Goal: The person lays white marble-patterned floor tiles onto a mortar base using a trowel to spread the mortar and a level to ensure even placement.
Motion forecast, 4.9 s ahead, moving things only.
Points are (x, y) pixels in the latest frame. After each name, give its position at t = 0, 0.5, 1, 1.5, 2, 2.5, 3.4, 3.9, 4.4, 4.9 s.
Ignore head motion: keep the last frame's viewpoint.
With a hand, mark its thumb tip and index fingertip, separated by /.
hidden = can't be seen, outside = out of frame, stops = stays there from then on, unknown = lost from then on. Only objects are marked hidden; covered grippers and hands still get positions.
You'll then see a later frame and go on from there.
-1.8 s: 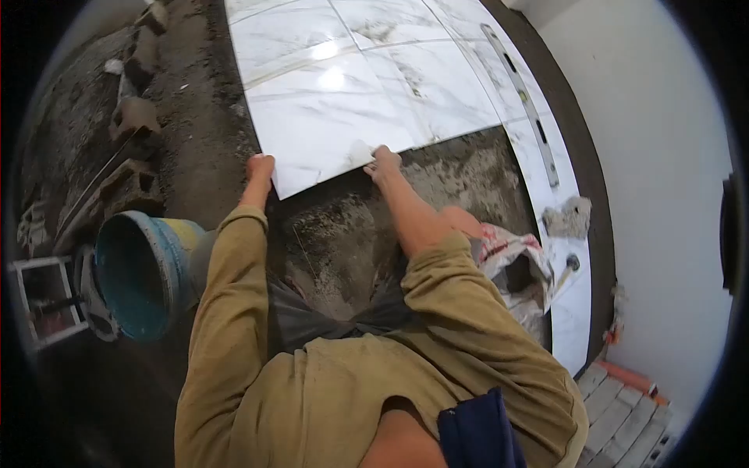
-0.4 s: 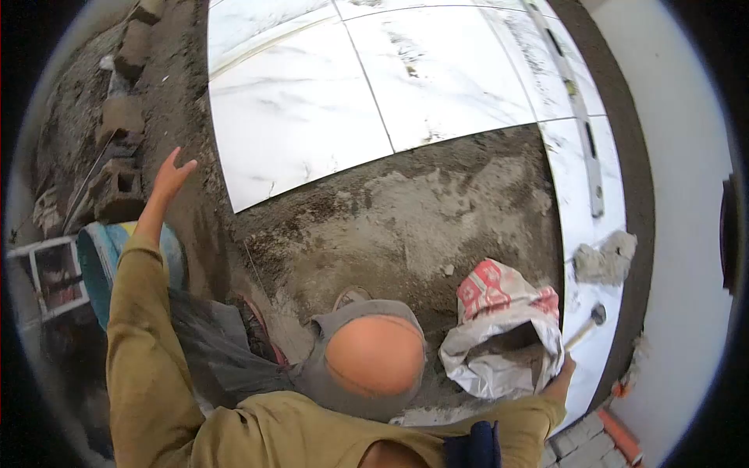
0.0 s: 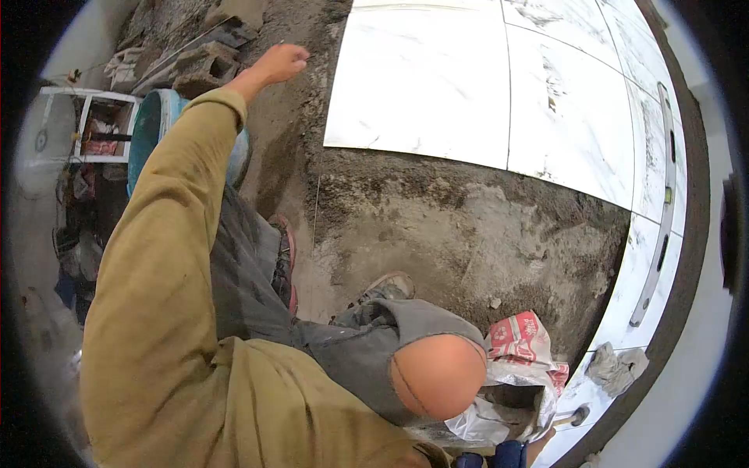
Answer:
rubber mallet with wooden handle: (571, 419) (664, 335) (392, 77) (401, 73) (370, 44) (390, 32) (405, 16) (370, 5) (369, 9) (391, 13)
left hand: (303, 62)/(305, 56) (303, 244)/(322, 241) (321, 246)/(332, 244) (391, 73)/(390, 46) (388, 72)/(388, 45) (391, 73)/(390, 47) (393, 78)/(401, 48) (391, 77)/(397, 44) (392, 78)/(400, 46) (394, 82)/(406, 49)
right hand: (569, 415)/(567, 410) (627, 355)/(623, 356) (464, 141)/(483, 162) (459, 127)/(479, 137) (405, 88)/(419, 106) (429, 73)/(439, 89) (432, 60)/(442, 74) (411, 45)/(417, 59) (405, 47)/(414, 61) (424, 56)/(430, 66)

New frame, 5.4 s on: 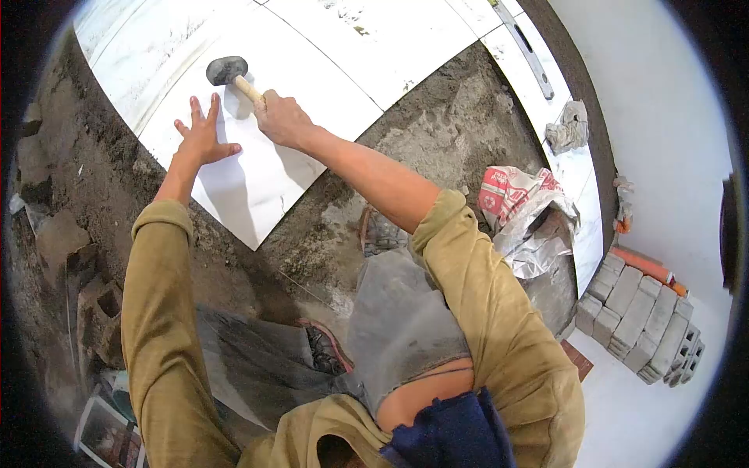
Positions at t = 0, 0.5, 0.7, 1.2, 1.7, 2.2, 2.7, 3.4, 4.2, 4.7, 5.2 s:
rubber mallet with wooden handle: (241, 83) (243, 49) (235, 50) (228, 67) (202, 88) (217, 76) (251, 50) (316, 101) (258, 56) (245, 60) (255, 86)
left hand: (235, 153)/(214, 95) (234, 148)/(214, 92) (235, 151)/(213, 95) (231, 154)/(204, 99) (230, 152)/(190, 107) (234, 149)/(200, 99) (239, 143)/(225, 84) (239, 132)/(223, 83) (241, 135)/(220, 85) (238, 139)/(216, 89) (227, 147)/(210, 89)
right hand: (256, 102)/(269, 105) (256, 70)/(269, 72) (253, 70)/(266, 72) (251, 84)/(259, 88) (225, 99)/(238, 102) (239, 93)/(250, 96) (266, 72)/(277, 78) (337, 130)/(345, 133) (276, 81)/(283, 90) (265, 82)/(274, 93) (275, 105)/(286, 119)

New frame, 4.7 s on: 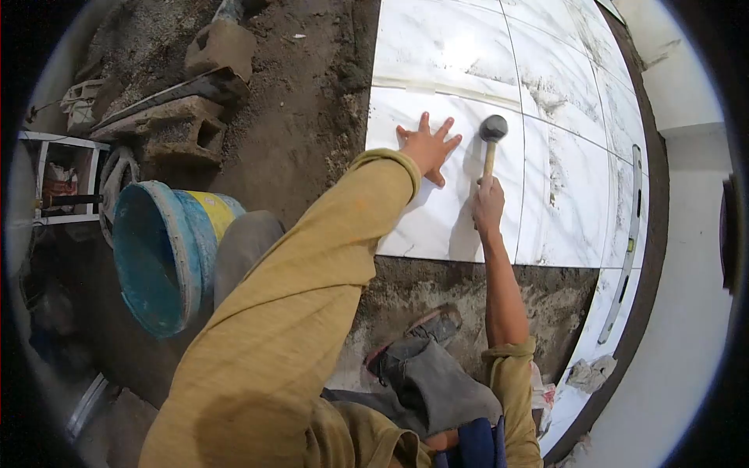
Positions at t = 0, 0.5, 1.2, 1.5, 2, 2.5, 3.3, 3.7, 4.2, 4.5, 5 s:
rubber mallet with wooden handle: (491, 145) (482, 170) (474, 137) (486, 188) (465, 207) (443, 127) (490, 137) (479, 149) (427, 225) (408, 220) (415, 184)
left hand: (439, 185)/(459, 139) (425, 178)/(455, 133) (426, 179)/(423, 122) (428, 176)/(443, 126) (427, 173)/(439, 125) (426, 177)/(421, 121) unknown
right hand: (488, 174)/(480, 183) (480, 196)/(472, 209) (473, 170)/(471, 179) (480, 222)/(475, 232) (465, 242)/(459, 251) (451, 158)/(450, 172) (488, 165)/(484, 179) (477, 177)/(475, 186) (431, 261)/(433, 271) (416, 252)/(417, 267) (423, 220)/(419, 232)

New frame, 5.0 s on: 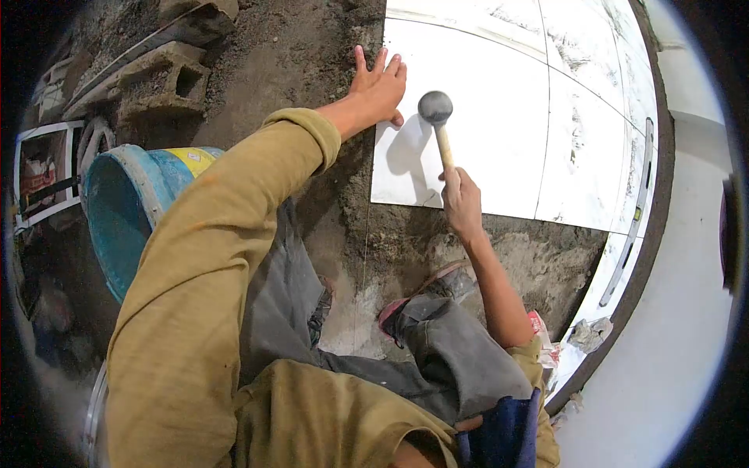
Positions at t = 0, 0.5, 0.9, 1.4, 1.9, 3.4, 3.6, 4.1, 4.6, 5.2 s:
rubber mallet with wooden handle: (440, 128) (448, 95) (494, 162) (515, 185) (520, 117) (477, 145) (466, 140) (454, 142) (507, 107) (507, 107)
silver spirit level: (638, 214) (638, 214) (638, 214) (638, 214) (638, 214) (638, 214) (638, 214) (638, 214) (638, 214) (652, 206)
left hand: (397, 120)/(404, 61) (396, 123)/(406, 62) (451, 151)/(468, 126) (491, 138)/(498, 92) (481, 129)/(489, 68) (409, 131)/(424, 76) (404, 125)/(431, 78) (410, 132)/(424, 85) (392, 167)/(408, 134) (480, 267)/(498, 228)
right hand: (450, 168)/(443, 181) (464, 139)/(455, 149) (509, 224)/(495, 228) (525, 237)/(513, 238) (527, 151)/(520, 161) (488, 184)/(482, 195) (477, 176)/(473, 190) (481, 181)/(477, 187) (610, 184)/(615, 178) (624, 269)/(620, 272)

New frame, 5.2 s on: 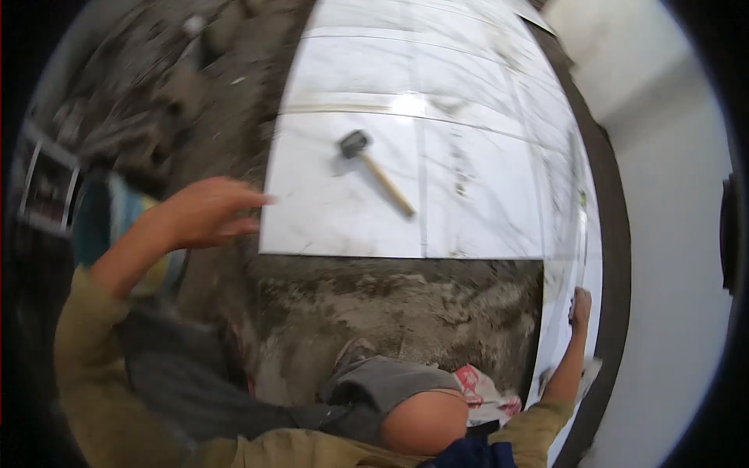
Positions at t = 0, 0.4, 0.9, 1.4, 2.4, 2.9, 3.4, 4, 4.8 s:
silver spirit level: (582, 205) (461, 39) (315, 78) (294, 98) (297, 93) (297, 98) (306, 99) (291, 99) (294, 91)
left hand: (252, 228)/(269, 202) (317, 355)/(324, 349) (230, 349)/(236, 349) (271, 388)/(283, 371) unknown
right hand: (577, 288)/(575, 294) (454, 168)/(453, 175) (298, 189)/(310, 189) (274, 192)/(285, 189) (275, 131)/(290, 113) (268, 121)/(285, 99) (279, 121)/(292, 113) (264, 137)/(286, 123) (275, 136)/(287, 143)

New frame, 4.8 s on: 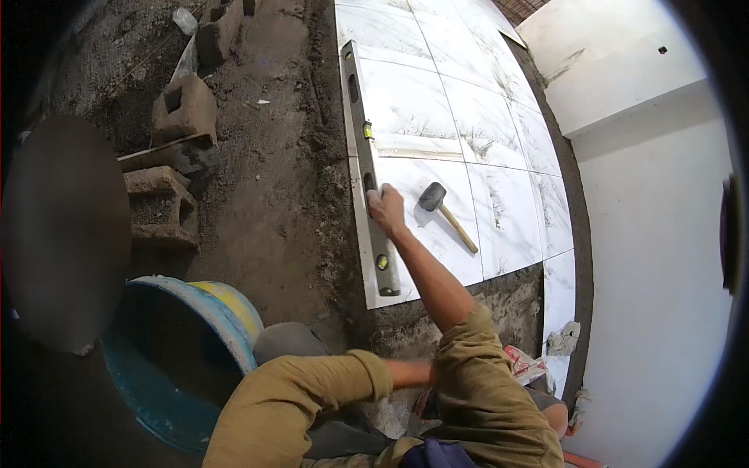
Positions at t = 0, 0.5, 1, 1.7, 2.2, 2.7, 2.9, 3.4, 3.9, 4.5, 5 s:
silver spirit level: (365, 132) (564, 152) (518, 262) (492, 270) (498, 275) (488, 272) (488, 272) (493, 274) (480, 270) (562, 232) (560, 243)
left hand: (442, 394)/(446, 385) (507, 309)/(495, 245) (437, 300)/(450, 282) (419, 297)/(425, 279) (417, 293)/(404, 281) (410, 300)/(395, 295) (403, 300)/(390, 296) (401, 301)/(390, 287) (427, 306)/(423, 282) (519, 323)/(523, 307) (322, 309)/(291, 285)
right hand: (370, 192)/(380, 198) (531, 214)/(526, 221) (519, 279)/(515, 280) (534, 258)/(533, 250) (548, 260)/(553, 260) (539, 254)/(539, 253) (542, 249)/(547, 245) (546, 255)/(546, 253) (549, 260)/(548, 260) (531, 272)/(527, 267) (554, 283)/(561, 277)

